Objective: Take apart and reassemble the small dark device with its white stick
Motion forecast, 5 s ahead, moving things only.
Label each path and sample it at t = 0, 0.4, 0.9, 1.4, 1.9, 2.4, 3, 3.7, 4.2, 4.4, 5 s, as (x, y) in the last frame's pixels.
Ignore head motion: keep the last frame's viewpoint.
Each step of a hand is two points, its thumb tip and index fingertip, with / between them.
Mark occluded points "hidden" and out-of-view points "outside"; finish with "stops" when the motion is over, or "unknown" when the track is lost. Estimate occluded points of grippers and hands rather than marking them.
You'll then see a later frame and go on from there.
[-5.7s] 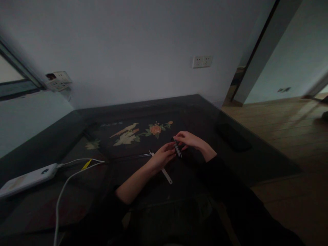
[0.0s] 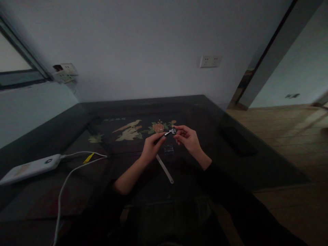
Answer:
black and silver razor: (166, 135) (166, 135) (166, 135) (165, 133) (165, 133) (165, 133) (163, 137) (162, 138) (163, 139) (163, 139) (156, 133)
dark razor head cartridge: (174, 131) (174, 131) (174, 131) (173, 129) (173, 130) (173, 129) (170, 132) (169, 134) (170, 134) (170, 134) (157, 125)
left hand: (165, 138)/(168, 134) (165, 138)/(167, 134) (165, 138)/(167, 134) (165, 137)/(166, 134) (164, 136)/(166, 135) (165, 137)/(166, 134) (166, 139)/(164, 143) (166, 140)/(163, 145) (167, 140)/(164, 146) (168, 141)/(165, 145) (160, 132)/(164, 135)
right hand: (172, 136)/(173, 128) (172, 137)/(173, 130) (172, 136)/(174, 129) (172, 134)/(172, 127) (172, 134)/(173, 128) (172, 134)/(173, 128) (170, 139)/(167, 128) (170, 140)/(166, 130) (169, 141)/(169, 132) (169, 139)/(170, 131) (168, 137)/(169, 135)

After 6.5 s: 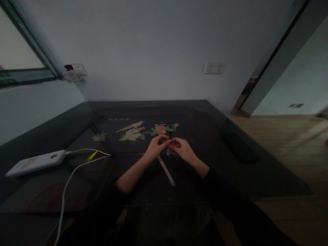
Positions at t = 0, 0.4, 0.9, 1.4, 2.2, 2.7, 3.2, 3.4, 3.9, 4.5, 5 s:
black and silver razor: (169, 142) (178, 138) (181, 150) (181, 156) stops
small clear plastic blade case: (171, 151) (171, 151) (171, 151) (171, 151) (172, 149) (174, 144) (174, 145) (174, 145) (174, 148) (172, 151) (173, 154)
dark razor head cartridge: (171, 131) (182, 124) (177, 139) (177, 145) hidden hidden hidden hidden hidden hidden hidden
left hand: (171, 141)/(169, 140) (169, 142)/(171, 140) (170, 151)/(171, 147) (169, 157)/(170, 147) (171, 156)/(171, 147) (173, 150)/(174, 138) (173, 150)/(173, 139) (174, 151)/(174, 140) (173, 154)/(174, 142) (171, 156)/(171, 147) (172, 153)/(172, 148)
right hand: (167, 145)/(169, 145) (175, 139)/(177, 140) (179, 149)/(182, 150) (180, 154)/(182, 156) (177, 147)/(182, 151) (177, 140)/(175, 140) (176, 141)/(175, 141) (175, 142)/(175, 141) (175, 144)/(175, 145) stops

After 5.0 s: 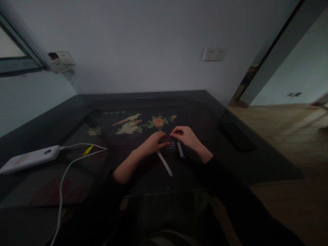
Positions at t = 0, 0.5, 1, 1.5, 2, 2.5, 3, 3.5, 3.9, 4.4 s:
left hand: (169, 144)/(169, 139) (170, 135)/(170, 132) (168, 133)/(167, 131) (168, 137)/(169, 135) (168, 139)/(170, 131) (168, 137)/(169, 135) (168, 139)/(168, 138) (170, 143)/(168, 143) stops
right hand: (170, 135)/(172, 136) (170, 134)/(172, 136) (169, 133)/(170, 135) (170, 132)/(172, 134) (169, 136)/(171, 138) (170, 137)/(172, 139) (171, 137)/(172, 139) (173, 137)/(174, 138) (175, 149)/(172, 141) (175, 151)/(171, 142)

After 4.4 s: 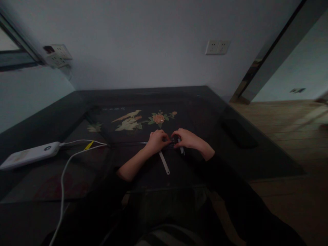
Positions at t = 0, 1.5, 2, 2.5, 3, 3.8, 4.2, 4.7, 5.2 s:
small clear plastic blade case: (174, 141) (174, 141) (173, 142) (171, 141) (169, 142) (201, 137) stops
left hand: (170, 141)/(169, 142) (170, 142)/(168, 143) (170, 142)/(168, 142) (165, 134)/(166, 135) (164, 134)/(164, 134) (172, 139)/(174, 138) (173, 142)/(176, 141) (169, 137)/(171, 137) (165, 144)/(160, 146)
right hand: (175, 147)/(172, 138) (174, 147)/(171, 139) (175, 148)/(172, 139) (174, 147)/(171, 138) (171, 149)/(170, 140) (202, 141)/(200, 135) (201, 143)/(198, 135) (195, 131)/(195, 133) (177, 141)/(177, 139)

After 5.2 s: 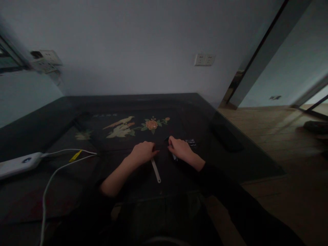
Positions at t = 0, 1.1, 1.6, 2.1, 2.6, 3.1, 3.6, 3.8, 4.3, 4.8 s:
black and silver razor: (173, 152) (185, 150) (188, 150) (187, 151) (186, 151) (185, 149) (185, 148) (186, 148) (185, 147) (186, 145)
flat white stick: (154, 166) (161, 158) (171, 147) stops
dark razor head cartridge: (168, 141) (178, 139) (177, 138) (177, 139) (177, 138) (177, 137) stops
left hand: (158, 151)/(153, 152) (161, 154)/(163, 154) (169, 144)/(170, 145) (172, 145)/(173, 144) (171, 143)/(172, 143) (170, 143)/(172, 142) (173, 144)/(173, 144) stops
right hand: (170, 147)/(170, 145) (179, 145)/(180, 144) (178, 146)/(180, 144) (178, 146)/(179, 144) (178, 146)/(180, 144) (179, 144)/(180, 143) (179, 143)/(180, 141) (179, 143)/(180, 140) (179, 141)/(180, 140) (182, 135)/(183, 136)

